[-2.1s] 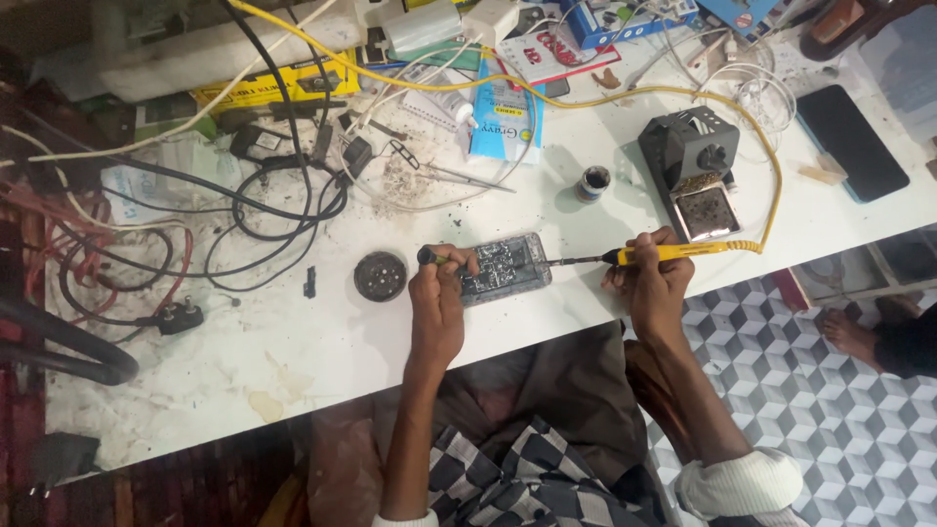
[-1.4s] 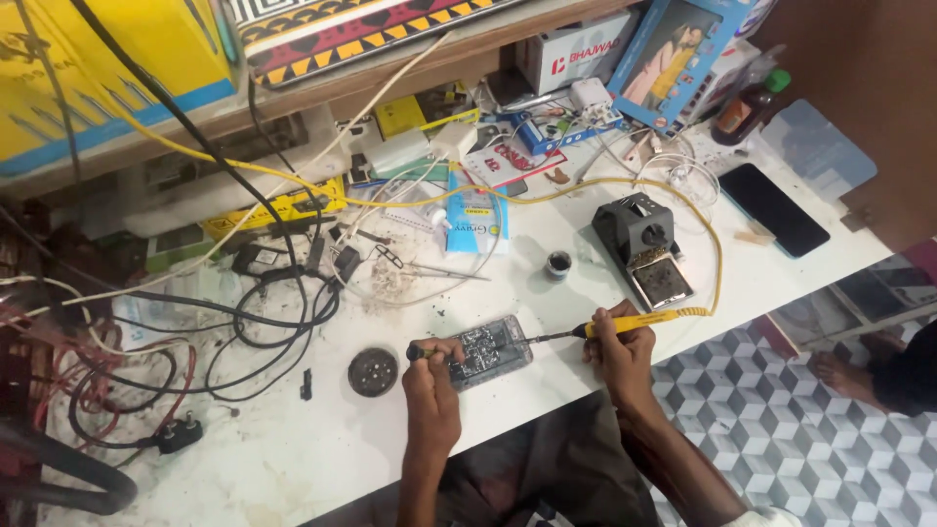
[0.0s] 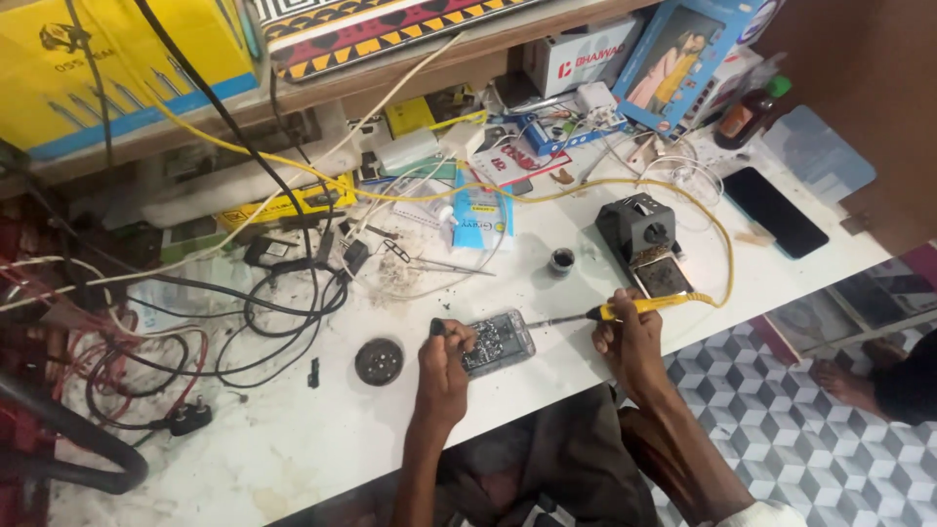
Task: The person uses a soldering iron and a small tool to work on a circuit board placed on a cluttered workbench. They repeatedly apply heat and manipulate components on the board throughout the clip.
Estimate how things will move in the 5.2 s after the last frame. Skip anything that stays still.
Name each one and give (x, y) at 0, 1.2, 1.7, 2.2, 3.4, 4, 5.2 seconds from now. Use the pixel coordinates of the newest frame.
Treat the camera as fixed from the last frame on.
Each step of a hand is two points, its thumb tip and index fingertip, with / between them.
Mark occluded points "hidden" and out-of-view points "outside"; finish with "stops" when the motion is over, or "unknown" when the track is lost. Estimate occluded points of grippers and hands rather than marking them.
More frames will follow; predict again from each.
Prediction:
yellow soldering iron: (621, 309) (606, 321) (594, 326) (588, 325) (604, 325) stops
right hand: (619, 290)/(613, 301) (599, 307)/(592, 316) (586, 312)/(578, 324) (578, 314)/(572, 324) (597, 308)/(588, 323) stops

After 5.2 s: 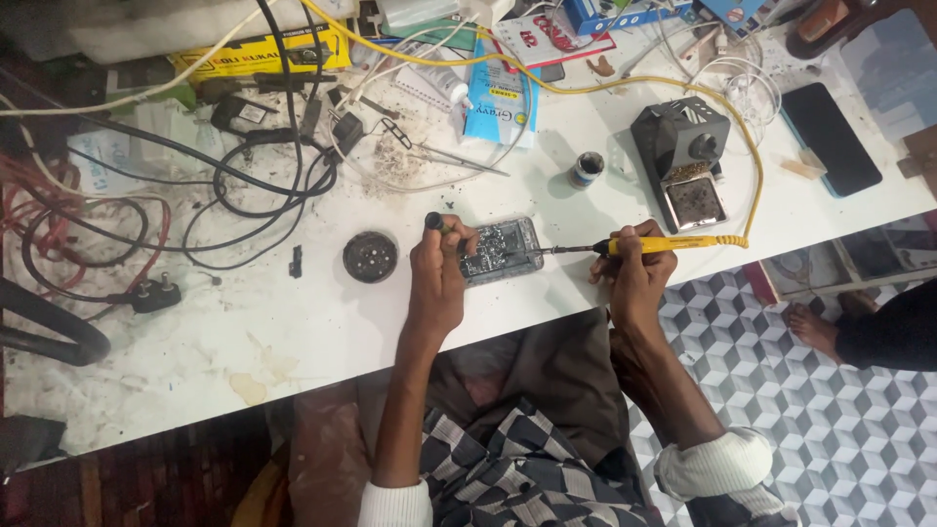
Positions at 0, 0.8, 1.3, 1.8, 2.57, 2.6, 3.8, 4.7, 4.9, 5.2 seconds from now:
yellow soldering iron: (632, 244) (629, 247) (629, 246) (634, 239) (634, 243) (634, 244) (615, 212) stops
small black and green screwdriver: (438, 224) (440, 226) (441, 227) (439, 221) (438, 225) (439, 226) (445, 246) stops
right hand: (631, 228)/(619, 243) (627, 228)/(617, 244) (626, 230)/(617, 246) (632, 227)/(620, 243) (633, 226)/(624, 243) (632, 226)/(624, 243) (615, 197)/(599, 210) (604, 199)/(590, 208) stops

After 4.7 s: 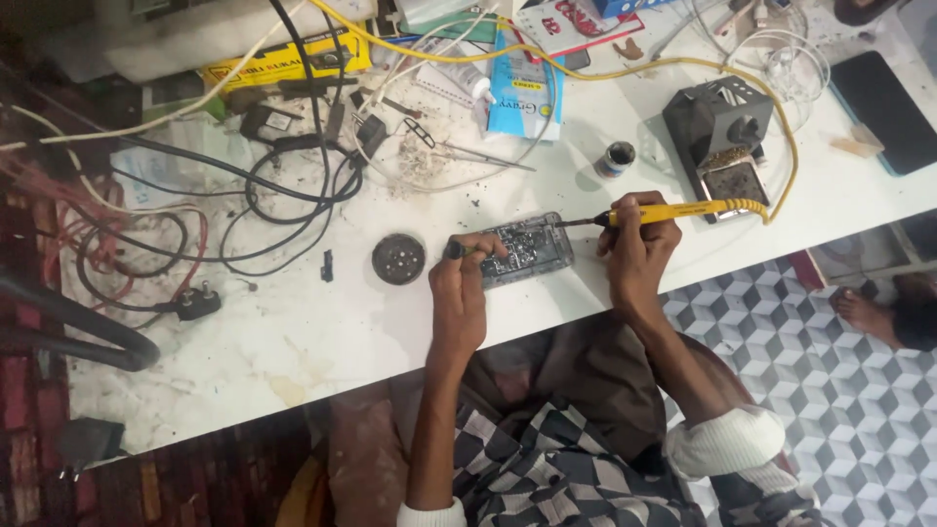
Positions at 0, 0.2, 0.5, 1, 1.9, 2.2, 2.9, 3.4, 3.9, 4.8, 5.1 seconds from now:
yellow soldering iron: (637, 215) (637, 216) (637, 212) (633, 214) (632, 210) (632, 212) (632, 210) (630, 208) (630, 209) (693, 226) (682, 245)
small black and green screwdriver: (461, 250) (460, 249) (461, 249) (458, 250) (456, 248) (455, 250) (456, 248) (457, 247) (459, 248) (456, 217) (459, 204)
left hand: (473, 244)/(493, 247) (469, 245)/(491, 248) (472, 248)/(491, 250) (470, 245)/(489, 251) (467, 245)/(487, 249) (466, 246)/(484, 249) (467, 242)/(485, 248) (468, 243)/(486, 247) (471, 244)/(489, 251) (472, 222)/(494, 230) (475, 212)/(488, 216)
right hand: (632, 199)/(618, 208) (631, 200)/(616, 211) (635, 199)/(618, 211) (627, 198)/(613, 209) (627, 195)/(615, 210) (623, 195)/(613, 212) (622, 195)/(614, 213) (621, 192)/(611, 210) (623, 195)/(612, 212) (708, 219)/(679, 215) (685, 219)/(674, 237)

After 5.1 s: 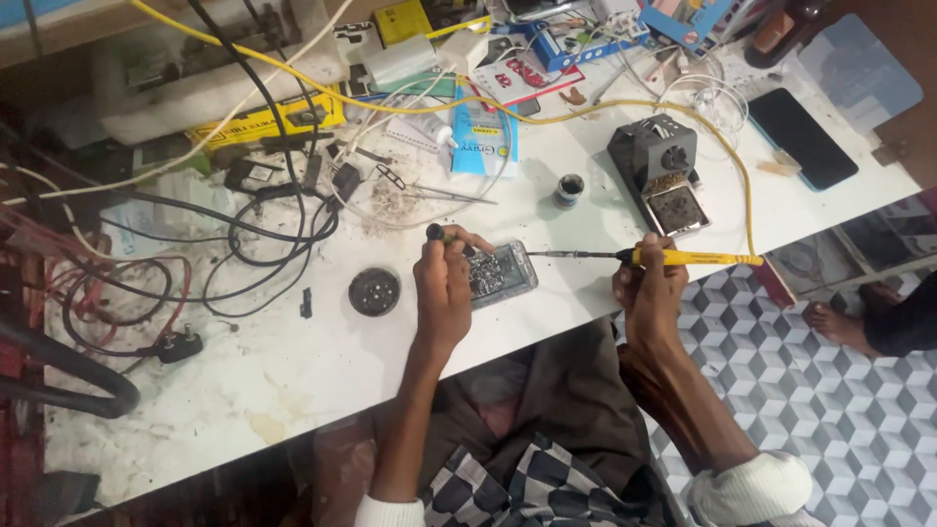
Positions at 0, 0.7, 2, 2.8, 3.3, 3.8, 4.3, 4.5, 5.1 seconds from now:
yellow soldering iron: (654, 258) (630, 261) (623, 262) (618, 263) (618, 264) (650, 262) (685, 249) (688, 248) (638, 253)
small black and green screwdriver: (441, 236) (451, 253) (456, 257) (454, 259) (452, 258) (450, 260) (447, 257) stops
left hand: (456, 241)/(469, 244) (461, 253)/(475, 253) (460, 264)/(476, 256) (464, 262)/(471, 259) (459, 264)/(472, 258) (457, 262)/(470, 256) stops
right hand: (653, 233)/(646, 252) (628, 240)/(617, 257) (613, 243)/(612, 260) (606, 245)/(605, 261) (605, 247)/(603, 262) (641, 258)/(634, 251) (676, 227)/(683, 240) (689, 230)/(679, 241) (632, 237)/(632, 241)

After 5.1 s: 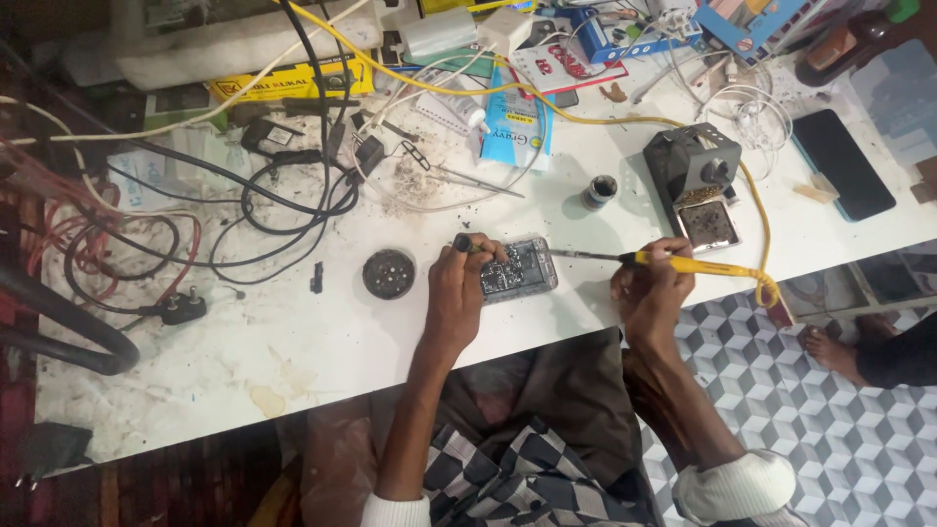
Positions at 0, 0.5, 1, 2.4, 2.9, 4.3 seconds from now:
yellow soldering iron: (662, 262) (652, 268) (642, 271) (646, 261) (640, 269) (641, 278)
right hand: (659, 245)/(657, 249) (650, 253)/(651, 259) (643, 255)/(640, 261) (637, 249)/(638, 254) (630, 257)/(633, 261) (630, 262)/(631, 268)

